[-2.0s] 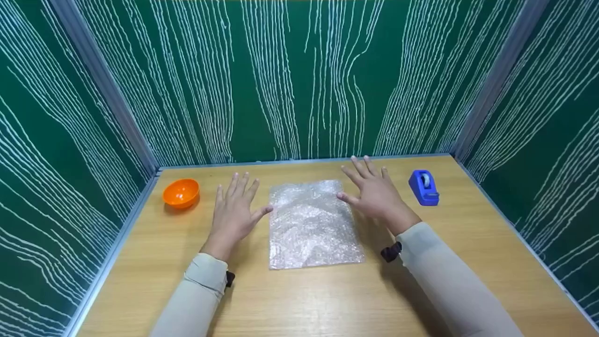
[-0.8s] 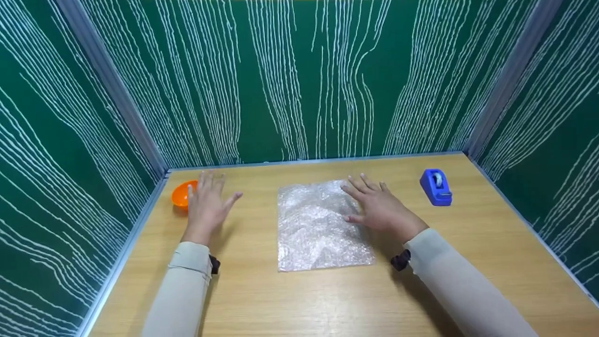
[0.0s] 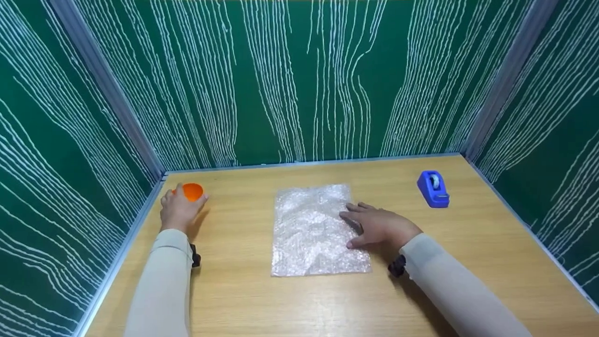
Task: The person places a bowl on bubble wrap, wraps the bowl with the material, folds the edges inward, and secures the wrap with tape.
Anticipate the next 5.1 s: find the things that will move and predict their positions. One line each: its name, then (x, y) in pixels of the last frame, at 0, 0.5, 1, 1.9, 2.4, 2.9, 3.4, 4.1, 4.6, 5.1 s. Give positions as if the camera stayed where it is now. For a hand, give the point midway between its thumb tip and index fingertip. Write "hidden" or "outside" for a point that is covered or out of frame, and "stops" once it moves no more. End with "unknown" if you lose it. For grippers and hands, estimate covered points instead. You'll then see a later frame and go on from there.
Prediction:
orange plastic bowl: (190, 194) (189, 195) (192, 196) (222, 190) (259, 192) (301, 210) (315, 222) stops
left hand: (205, 187) (197, 193) (197, 194) (236, 192) (274, 193) (317, 211) (328, 222) stops

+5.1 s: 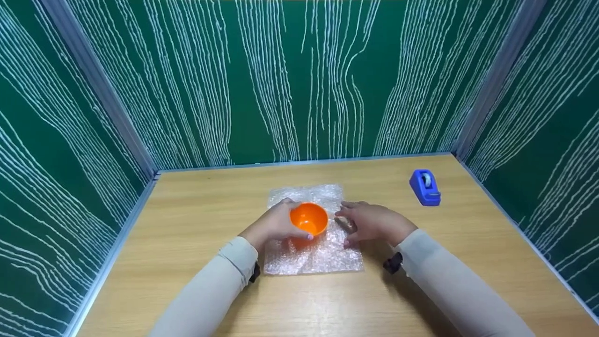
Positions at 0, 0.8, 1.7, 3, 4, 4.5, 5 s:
left hand: (323, 220) (321, 220) (321, 221) (321, 219) (318, 204) (318, 208) (315, 209)
right hand: (350, 229) (362, 248) (365, 257) (358, 229) (328, 209) (323, 208) (333, 198)

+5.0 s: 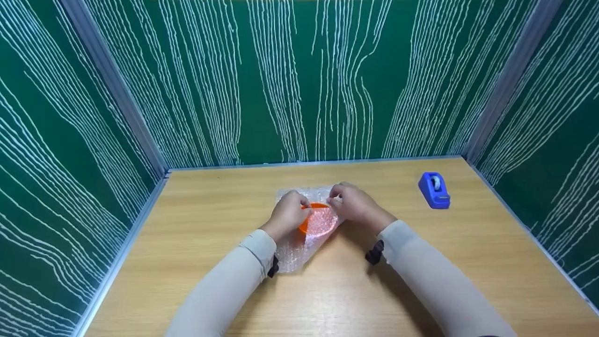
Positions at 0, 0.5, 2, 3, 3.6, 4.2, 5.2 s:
left hand: (323, 210) (321, 209) (321, 210) (322, 211) (320, 209) (323, 209) (285, 195)
right hand: (341, 199) (355, 192) (357, 189) (343, 186) (336, 206) (335, 224) (337, 225)

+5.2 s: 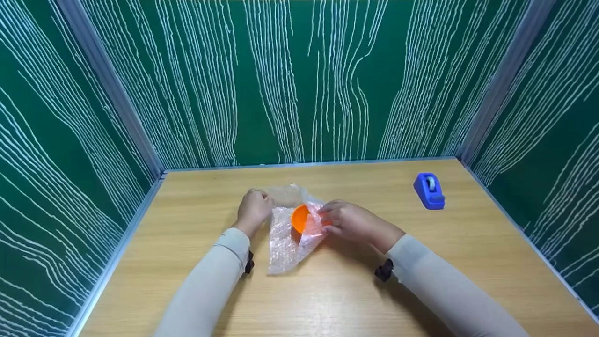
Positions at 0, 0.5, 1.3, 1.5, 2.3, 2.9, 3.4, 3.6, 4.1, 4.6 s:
left hand: (281, 196) (281, 195) (286, 194) (289, 194) (310, 198) (324, 214) (327, 221) (327, 222) (318, 224) (299, 254)

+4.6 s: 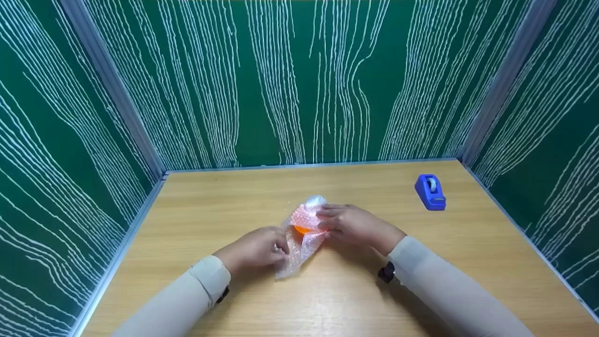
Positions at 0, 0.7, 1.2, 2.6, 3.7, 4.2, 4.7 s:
clear bubble wrap sheet: (303, 234) (303, 235) (303, 233) (307, 225) (313, 223) stops
left hand: (301, 255) (295, 273) (294, 269) (299, 236) (323, 212) stops

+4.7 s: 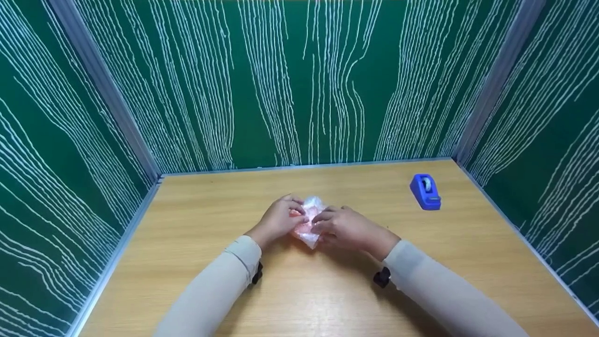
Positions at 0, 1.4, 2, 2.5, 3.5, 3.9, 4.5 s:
left hand: (318, 215) (312, 221) (321, 234) (319, 233) (319, 234) (319, 228) (319, 235)
right hand: (327, 234) (326, 233) (346, 205) (411, 169) (449, 188) (450, 190) (454, 190)

